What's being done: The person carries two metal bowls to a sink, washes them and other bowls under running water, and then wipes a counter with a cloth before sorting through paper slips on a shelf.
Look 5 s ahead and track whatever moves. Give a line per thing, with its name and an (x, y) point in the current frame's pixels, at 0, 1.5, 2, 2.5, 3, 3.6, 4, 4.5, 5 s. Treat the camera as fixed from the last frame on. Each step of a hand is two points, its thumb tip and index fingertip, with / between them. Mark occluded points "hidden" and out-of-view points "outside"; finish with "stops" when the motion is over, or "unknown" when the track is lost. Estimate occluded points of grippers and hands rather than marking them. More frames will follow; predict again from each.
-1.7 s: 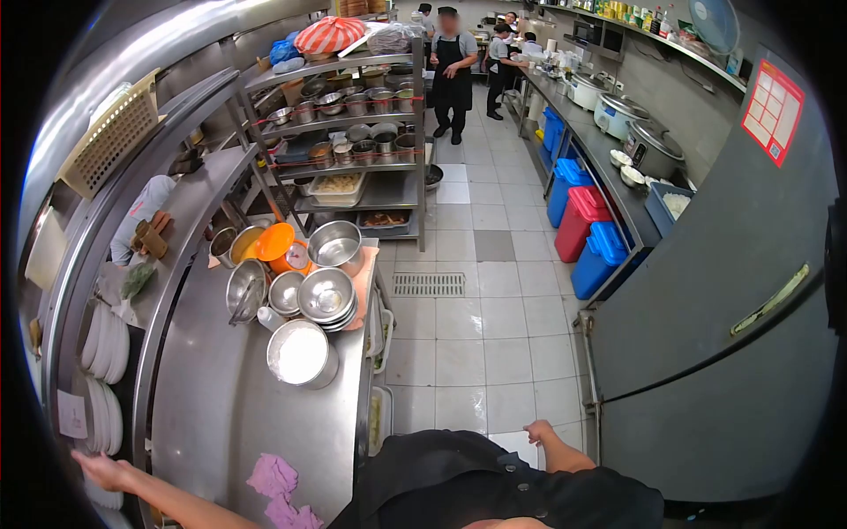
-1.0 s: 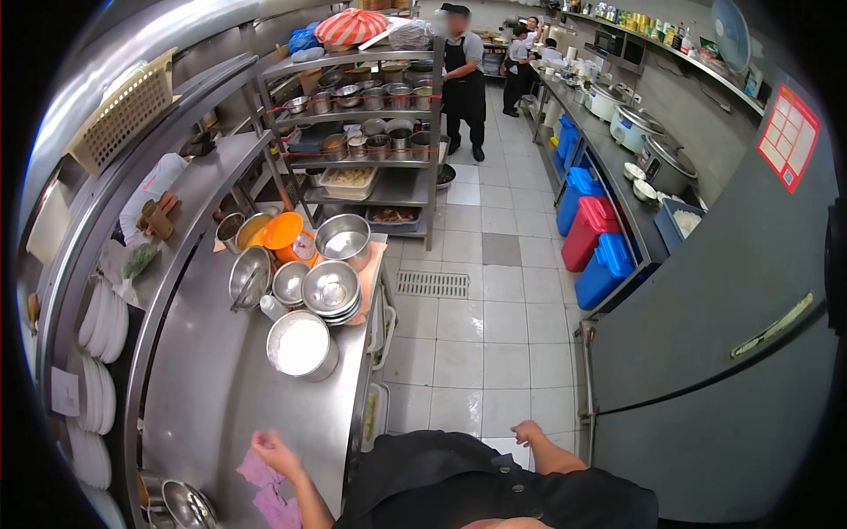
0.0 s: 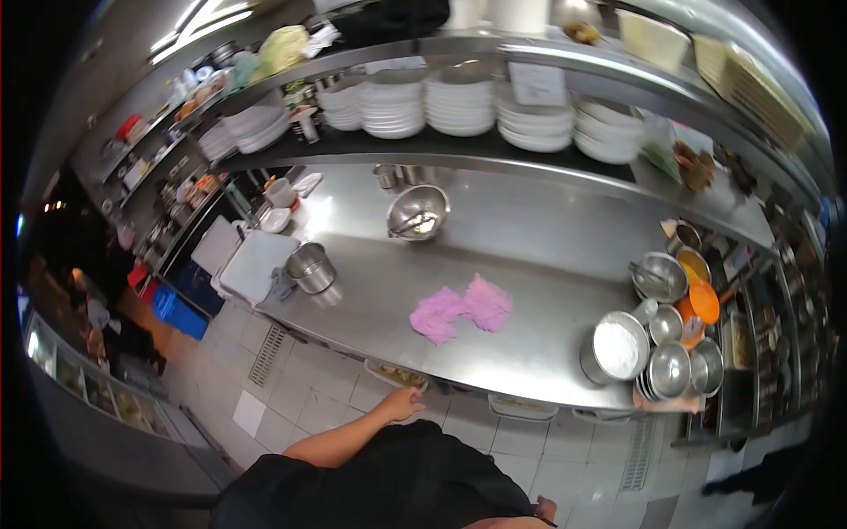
left hand: (425, 406)/(420, 393) (214, 235)/(211, 222) (287, 59)/(290, 49) (307, 44)/(307, 36) (303, 50)/(304, 36) (302, 44)/(302, 42) (300, 42)/(304, 40) (300, 44)/(302, 44) (300, 49)/(299, 49)
right hand: (532, 497)/(536, 499) (301, 32)/(310, 26) (313, 35)/(324, 29) (308, 42)/(318, 27) (309, 27)/(319, 27) (301, 34)/(310, 35) stops

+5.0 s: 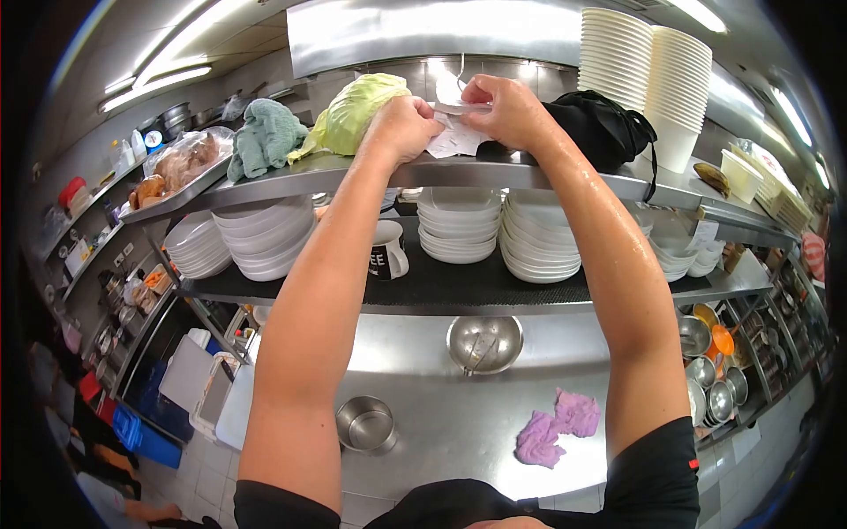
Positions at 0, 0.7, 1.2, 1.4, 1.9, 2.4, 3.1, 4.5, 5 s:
left hand: (439, 125)/(431, 123) (443, 117)/(436, 107) (440, 126)/(435, 102) (441, 132)/(436, 110) (437, 121)/(438, 104) (431, 117)/(442, 110) (446, 136)/(448, 94) (449, 136)/(445, 100) (450, 127)/(447, 120)
right hand: (469, 105)/(471, 96) (469, 92)/(475, 91) (471, 92)/(477, 92) (472, 90)/(477, 90) (458, 101)/(472, 91) (450, 113)/(470, 104) (459, 115)/(468, 94) (470, 84)/(478, 91) (475, 89)/(480, 95)

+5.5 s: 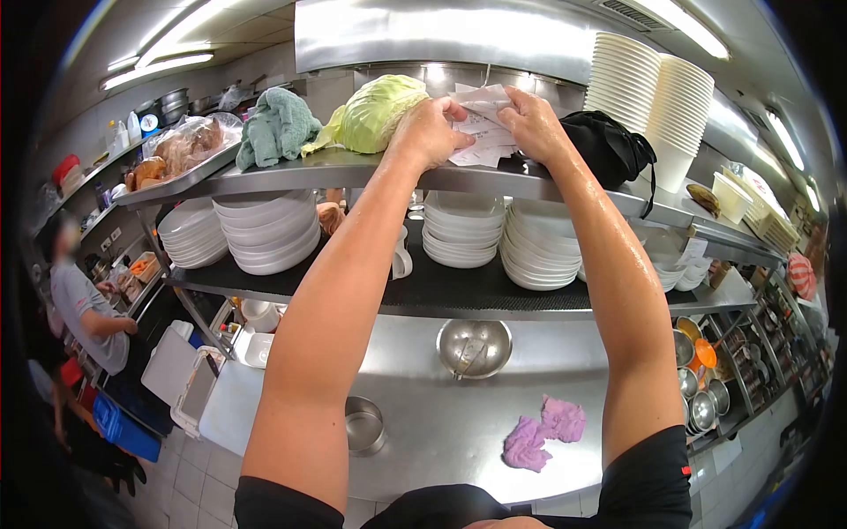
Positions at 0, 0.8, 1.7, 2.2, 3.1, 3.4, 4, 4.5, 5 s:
left hand: (470, 143)/(460, 119) (467, 144)/(458, 113) (462, 143)/(454, 114) (470, 134)/(457, 98) (474, 139)/(460, 113) (466, 141)/(450, 135) (467, 140)/(449, 119) (453, 120)/(450, 108) (466, 125)/(456, 103)
right hand: (502, 107)/(501, 95) (487, 104)/(490, 99) (489, 104)/(491, 107) (485, 117)/(491, 114) (486, 111)/(489, 112) (487, 111)/(489, 109) (486, 113)/(489, 109) (479, 131)/(486, 119) (484, 131)/(482, 115)

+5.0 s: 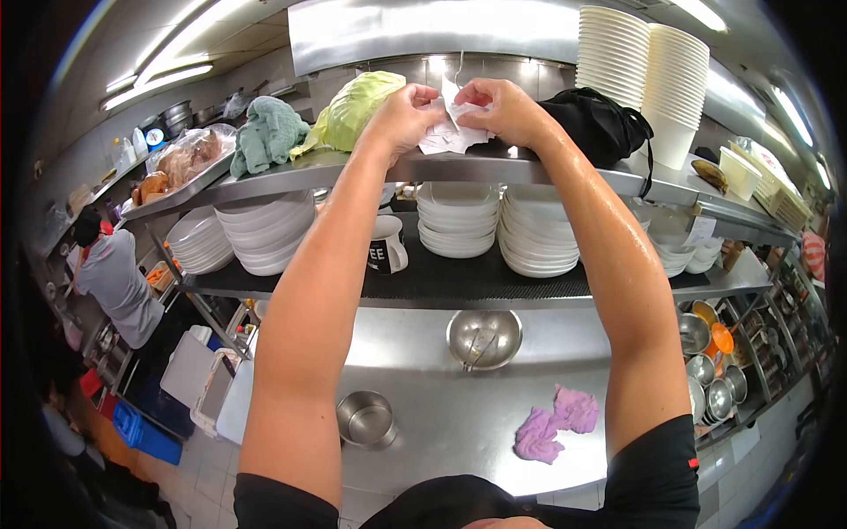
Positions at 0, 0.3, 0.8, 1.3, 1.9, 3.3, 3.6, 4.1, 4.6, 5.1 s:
left hand: (446, 114)/(436, 93) (443, 119)/(439, 97) (440, 99)/(441, 101) (441, 110)/(437, 113) (442, 113)/(446, 108) (443, 129)/(438, 94) (443, 129)/(440, 91) (445, 130)/(439, 91) (444, 128)/(439, 92) (445, 130)/(438, 98)
right hand: (464, 118)/(462, 102) (461, 120)/(461, 96) (452, 119)/(457, 104) (471, 78)/(477, 78) (453, 102)/(464, 86) (470, 124)/(458, 100) (468, 124)/(459, 101) (483, 101)/(471, 78) (480, 92)/(478, 72) (466, 108)/(475, 94)

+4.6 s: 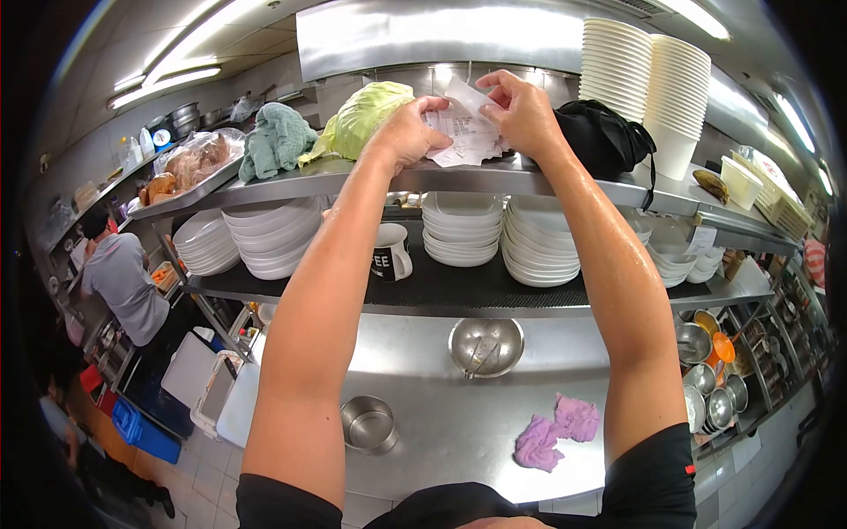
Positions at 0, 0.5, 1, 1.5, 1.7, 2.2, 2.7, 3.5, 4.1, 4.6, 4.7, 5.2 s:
right hand: (485, 104)/(484, 84) (471, 120)/(480, 106) (479, 130)/(465, 114) (473, 132)/(464, 106) (467, 118)/(470, 92) (477, 126)/(472, 100) (473, 138)/(473, 107) (474, 122)/(474, 109) (481, 105)/(481, 107) (475, 116)/(477, 104) (472, 116)/(478, 101) (478, 123)/(475, 105)

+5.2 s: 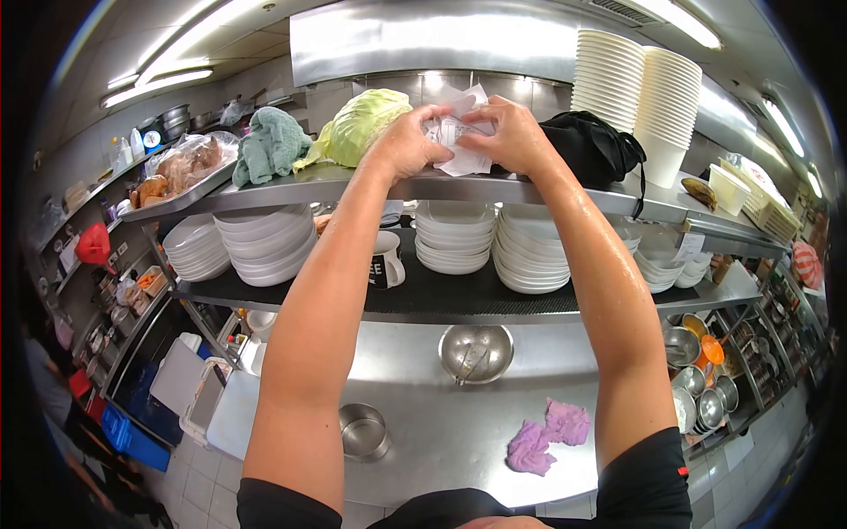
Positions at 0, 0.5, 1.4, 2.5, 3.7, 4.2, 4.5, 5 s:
left hand: (449, 154)/(450, 110) (447, 149)/(444, 109) (452, 125)/(452, 125) (448, 147)/(442, 109) (440, 122)/(446, 117) (453, 135)/(446, 103) (448, 123)/(449, 110) (448, 135)/(439, 94)
right hand: (474, 132)/(471, 115) (472, 123)/(472, 116) (472, 112)/(475, 114) (471, 116)/(473, 111) (479, 125)/(473, 109) (479, 113)/(479, 92) (475, 118)/(480, 108) (475, 111)/(473, 97)

